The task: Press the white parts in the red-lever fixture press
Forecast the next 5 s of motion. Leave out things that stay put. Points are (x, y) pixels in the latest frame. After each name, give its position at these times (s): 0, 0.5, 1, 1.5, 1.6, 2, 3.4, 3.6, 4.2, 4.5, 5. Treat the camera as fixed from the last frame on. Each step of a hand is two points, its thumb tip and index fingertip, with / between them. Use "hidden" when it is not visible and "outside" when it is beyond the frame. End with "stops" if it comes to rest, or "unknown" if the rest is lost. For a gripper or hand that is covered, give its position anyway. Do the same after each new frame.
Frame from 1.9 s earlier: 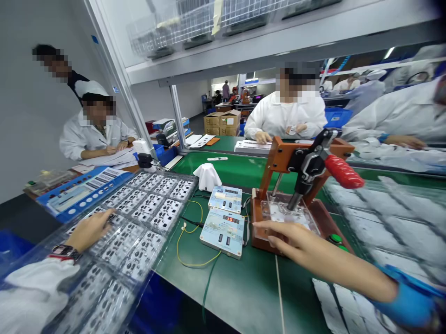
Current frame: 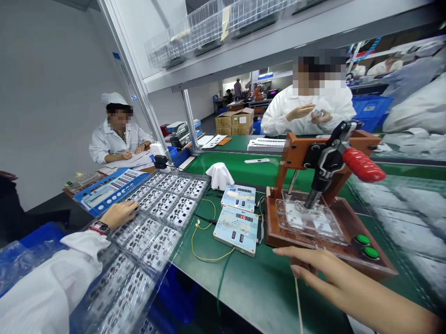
red press lever: (363, 165) (363, 165) (363, 165) (363, 165) (363, 165) (363, 165) hidden (339, 100) stops
flat white part: hidden hidden (162, 205) (290, 261) (291, 260) (285, 274) (303, 283) (303, 283) (295, 283) (297, 282) (299, 283)
flat white part: hidden hidden (167, 215) (303, 275) (308, 279) (303, 275) (311, 288) stops
flat white part: hidden hidden (163, 230) (313, 311) (310, 306) (330, 308) (347, 329) stops
right hand: (293, 272)/(276, 252) (296, 280)/(275, 258) (304, 287)/(279, 266) (301, 297)/(296, 252) (305, 299)/(299, 255) (327, 310)/(307, 276) unknown

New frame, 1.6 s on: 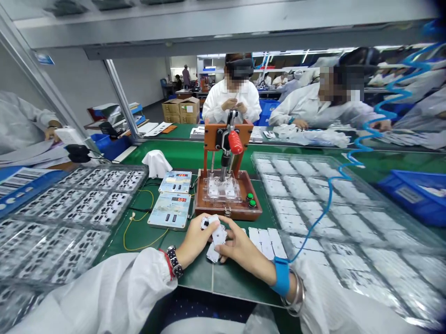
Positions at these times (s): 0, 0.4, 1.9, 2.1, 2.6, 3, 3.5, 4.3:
red press lever: (235, 142) (235, 142) hidden (230, 93) stops
flat white part: (213, 188) (213, 188) (213, 188) (213, 188) (213, 188) (213, 190) (214, 193) (342, 260)
flat white part: (230, 190) (230, 190) (230, 190) (230, 190) (231, 190) hidden hidden (355, 255)
flat white part: (207, 224) (205, 235) (217, 237) (217, 237) (212, 239) (214, 238) (215, 238) (216, 241)
flat white part: (214, 251) (228, 247) (235, 256) stops
left hand: (221, 221)/(217, 223) (216, 229)/(210, 226) (227, 249)/(217, 228) (225, 252)/(218, 227) (218, 255)/(220, 225) (218, 252)/(221, 225) (219, 248)/(222, 223) (214, 246)/(214, 228)
right hand: (213, 247)/(216, 218) (229, 249)/(220, 231) unknown

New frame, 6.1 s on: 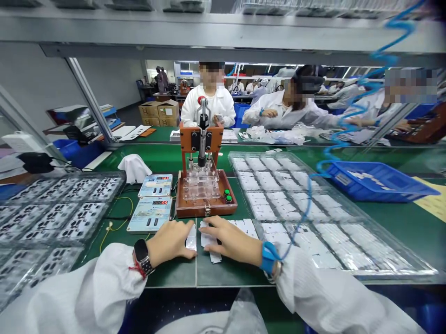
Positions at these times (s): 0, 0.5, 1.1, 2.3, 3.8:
flat white part: (191, 238) (193, 187) stops
flat white part: (207, 236) (207, 240) (210, 189) stops
left hand: (195, 251)/(192, 228) (198, 195)/(197, 180) (196, 195)/(196, 178) (196, 197)/(195, 178) (151, 226)/(158, 191)
right hand: (207, 251)/(200, 234) (206, 256)/(199, 232) (208, 197)/(206, 189) (208, 192)/(202, 184) (217, 166)/(198, 164)

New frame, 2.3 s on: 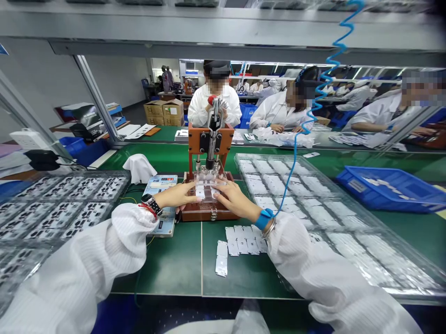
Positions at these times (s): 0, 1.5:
left hand: (202, 200)/(201, 180) (156, 229)/(163, 192)
right hand: (214, 195)/(208, 186) (230, 171)/(210, 168)

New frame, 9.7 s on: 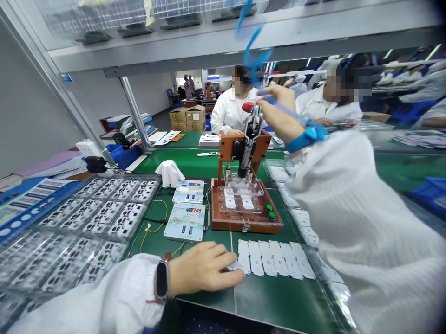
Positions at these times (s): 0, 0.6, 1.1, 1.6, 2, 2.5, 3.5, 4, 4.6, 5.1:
flat white part: (230, 199) (230, 199) (232, 201) (234, 203) (292, 229) (395, 276) (392, 276) (382, 273) hidden hidden
flat white part: (247, 201) (249, 201) hidden hidden hidden (419, 279) (412, 278) (403, 277) hidden hidden
flat white part: (230, 269) (222, 244) (221, 251) (221, 248) hidden hidden (214, 257) (216, 257) (217, 227) (232, 200)
flat white part: (236, 267) (231, 254) (230, 252) (230, 252) (230, 252) (230, 252) (230, 252) (230, 252) (231, 254) (241, 243)
flat white part: (129, 230) (233, 272) (233, 267) stops
left hand: (229, 270)/(240, 274) (214, 263)/(240, 267) (226, 268)/(235, 250) (225, 263)/(232, 249) (223, 264)/(230, 248) (221, 261)/(229, 247) (214, 263)/(223, 241) (214, 265)/(225, 241) (219, 238)/(224, 214) (234, 207)/(238, 194)
right hand: (260, 94)/(255, 101) (245, 204)/(239, 203) (230, 207)/(222, 197) (225, 208)/(222, 192) (308, 227)/(310, 213) (382, 269)/(396, 263) (437, 294)/(380, 269) (395, 275)/(373, 263) (235, 276)/(225, 246) (245, 263)/(237, 236)

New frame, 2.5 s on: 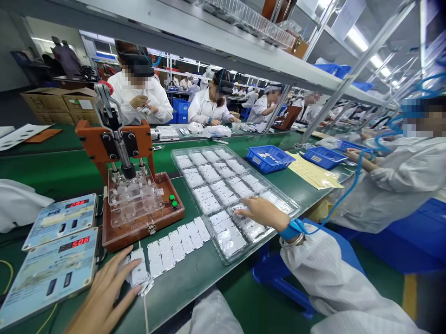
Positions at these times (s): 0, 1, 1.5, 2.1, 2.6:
flat white part: hidden (120, 287) (119, 287) (105, 255) (130, 208)
flat white part: (139, 266) (139, 266) (139, 266) (140, 268) (145, 252)
left hand: (129, 285)/(140, 260) (121, 293)/(130, 259) (118, 299)/(129, 259) (110, 266)/(116, 231) (133, 215)/(137, 197)
right hand: (236, 210)/(241, 202) (253, 210)/(237, 209) (241, 209)/(234, 208) (141, 294)/(127, 267) (145, 274)/(133, 250)

